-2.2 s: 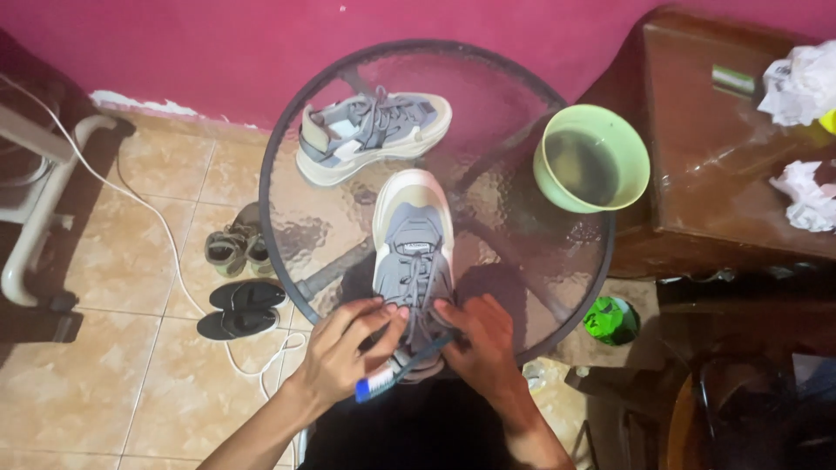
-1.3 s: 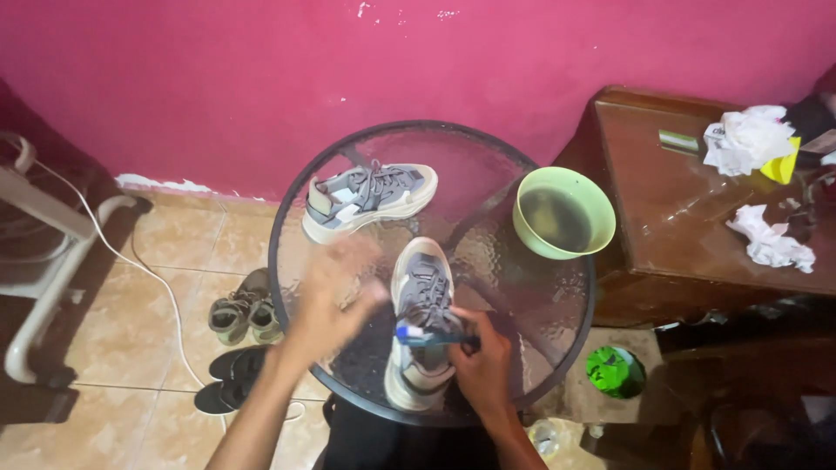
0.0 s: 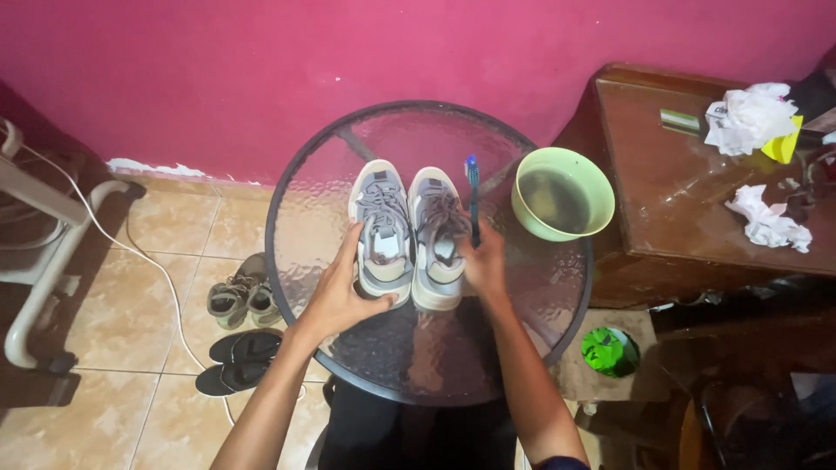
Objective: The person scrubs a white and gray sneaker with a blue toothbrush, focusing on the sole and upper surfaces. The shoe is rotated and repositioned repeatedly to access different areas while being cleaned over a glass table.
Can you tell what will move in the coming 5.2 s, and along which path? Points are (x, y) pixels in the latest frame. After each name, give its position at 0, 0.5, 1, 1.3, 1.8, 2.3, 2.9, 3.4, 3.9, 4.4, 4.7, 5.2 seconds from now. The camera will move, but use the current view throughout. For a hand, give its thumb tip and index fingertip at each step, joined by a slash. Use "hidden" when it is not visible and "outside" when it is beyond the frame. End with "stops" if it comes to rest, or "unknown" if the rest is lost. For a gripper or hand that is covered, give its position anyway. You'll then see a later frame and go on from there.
white and gray sneaker: (381, 235) (387, 266) (393, 282) (400, 303) (412, 325) (414, 320) (417, 327) (434, 336) (427, 328) (417, 337) stops
white and gray sneaker: (436, 239) (431, 208) stops
blue toothbrush: (473, 201) (478, 163) (483, 291) (503, 264) (500, 258) (449, 367) (472, 370) (543, 322) (529, 333) (484, 348) (441, 352) (432, 365)
left hand: (396, 307)/(363, 220) (421, 336)/(367, 270) (344, 236)/(342, 226) (343, 285)/(343, 287) (373, 393)/(352, 326) (396, 382)/(358, 328) (401, 393)/(361, 325) (367, 383)/(369, 318) (365, 363)/(363, 316) (356, 357)/(363, 321) (364, 364)/(371, 327) (366, 369)/(371, 333)
right hand: (458, 233)/(456, 217) (459, 207)/(465, 176) (456, 313)/(471, 300) (480, 283)/(488, 278) (490, 282)/(494, 308) (480, 392)/(470, 359) (491, 405)/(496, 379) (501, 343)/(512, 322) (487, 353)/(516, 313) (517, 362)/(519, 334) (475, 383)/(472, 366) (475, 398)/(467, 394)

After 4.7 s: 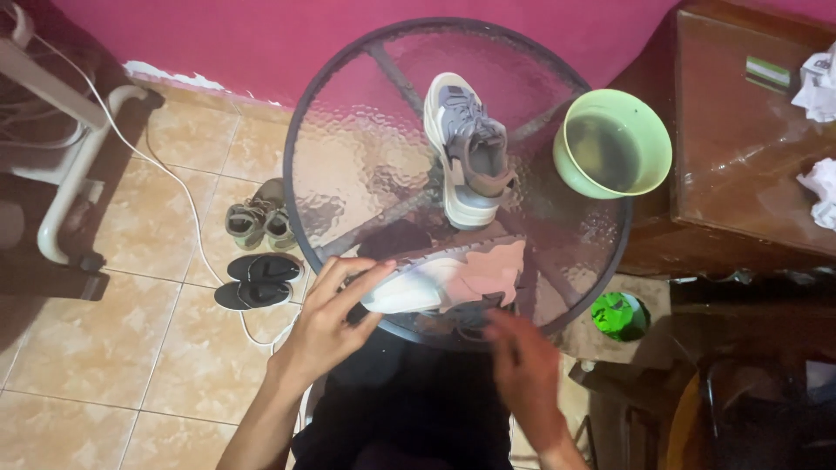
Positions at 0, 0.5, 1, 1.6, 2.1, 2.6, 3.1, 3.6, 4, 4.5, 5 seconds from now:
white and gray sneaker: (443, 282) (440, 284) (438, 283) (441, 285) (448, 284) (450, 285) (448, 284) (459, 286) (457, 287) (458, 294) (457, 294)
blue toothbrush: (457, 298) (447, 310) (458, 304) (443, 315) hidden hidden hidden (507, 320) (513, 322) (523, 304) (533, 286)
left hand: (378, 300)/(390, 264) (379, 306)/(389, 270) (383, 308)/(388, 270) (384, 314)/(391, 268) (386, 335)/(398, 271) (385, 340)/(399, 273) (383, 337)/(402, 270) (421, 330)/(412, 272) (421, 327)/(412, 272) (416, 331)/(417, 273) (416, 332)/(412, 275)
right hand: (488, 333)/(487, 316) (487, 347)/(478, 342) (499, 338)/(496, 328) (482, 348)/(477, 347) (537, 345)/(526, 338) (547, 330)/(546, 321) (592, 311)/(583, 308) (547, 353)/(541, 344) (556, 356)/(545, 356) (560, 336)/(552, 329) (558, 321)/(552, 314)

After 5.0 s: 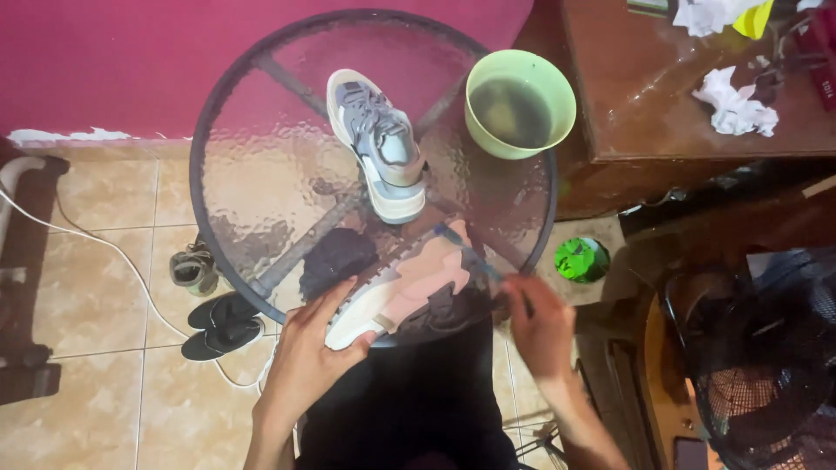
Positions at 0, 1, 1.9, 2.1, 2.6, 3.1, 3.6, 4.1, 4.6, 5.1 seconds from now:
white and gray sneaker: (402, 287) (408, 283) (408, 283) (407, 277) (392, 291) (386, 288) (392, 290) (381, 296) stops
blue toothbrush: (478, 258) (463, 293) (492, 267) (486, 261) (481, 275) (460, 306) (455, 301) (484, 306) (456, 310) (425, 307)
left hand: (370, 337)/(353, 281) (369, 322)/(362, 280) (368, 310)/(350, 280) (367, 276)/(351, 262) (362, 356)/(323, 291) (350, 336)/(353, 322) (345, 346)/(329, 315) (340, 345)/(331, 309) (347, 349)/(293, 309) (343, 349)/(310, 312)
right hand: (508, 286)/(502, 281) (501, 321)/(490, 312) (512, 290)/(505, 286) (506, 289)/(497, 286) (508, 308)/(498, 300) (499, 339)/(493, 331) (497, 337)/(487, 327) (514, 343)/(513, 328) (486, 340)/(478, 337) (457, 342)/(456, 326)

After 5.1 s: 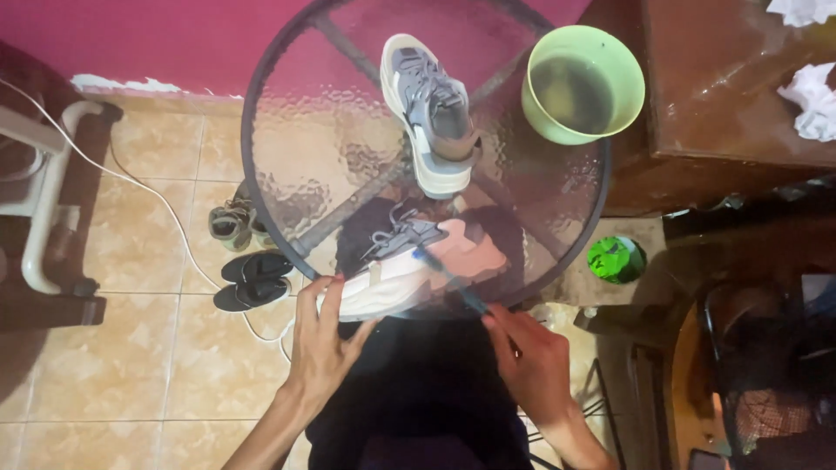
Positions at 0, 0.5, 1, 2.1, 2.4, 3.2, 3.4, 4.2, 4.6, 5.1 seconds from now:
white and gray sneaker: (411, 268) (427, 262) (438, 259) (437, 263) (439, 266) (427, 255) (425, 250) (427, 255) (429, 258) (422, 249)
blue toothbrush: (458, 286) (454, 299) (454, 311) (446, 316) (453, 321) (451, 312) (461, 318) (452, 306) (446, 310) (517, 262)
left hand: (372, 318)/(344, 278) (376, 318)/(358, 270) (381, 310)/(371, 265) (406, 326)/(375, 285) (407, 323)/(370, 281) (359, 307)/(361, 271) (362, 301)/(359, 264) (368, 303)/(363, 268) (370, 310)/(370, 276) (366, 302)/(365, 260)
right hand: (488, 324)/(488, 308) (489, 347)/(484, 337) (491, 356)/(487, 339) (484, 375)/(480, 356) (495, 357)/(488, 340) (481, 356)/(479, 346) (487, 361)/(482, 352) (482, 322)/(471, 321) (472, 332)/(465, 319) (531, 307)/(535, 287)

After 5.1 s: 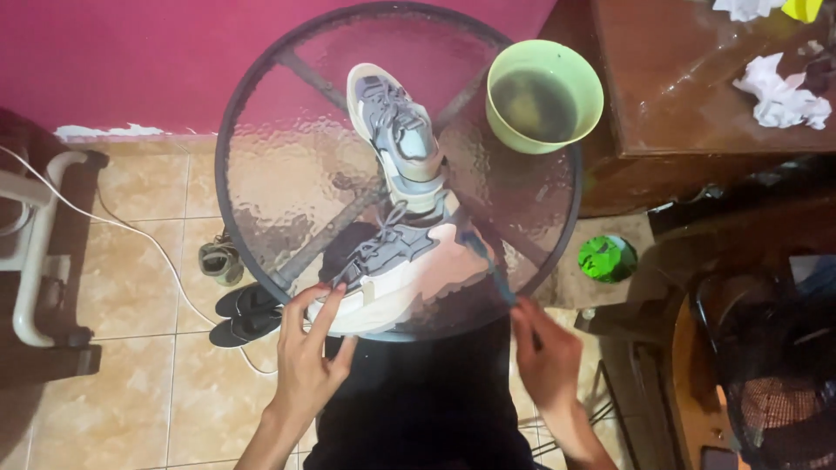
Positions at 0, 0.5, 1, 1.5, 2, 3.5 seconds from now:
blue toothbrush: (496, 274) (468, 298) (480, 261) (498, 241) (496, 245) (489, 313)
right hand: (514, 319)/(516, 298) (490, 322)/(485, 310) (496, 289)/(492, 276) (527, 279)/(516, 285) (513, 289)/(508, 281) (532, 351)/(530, 348)

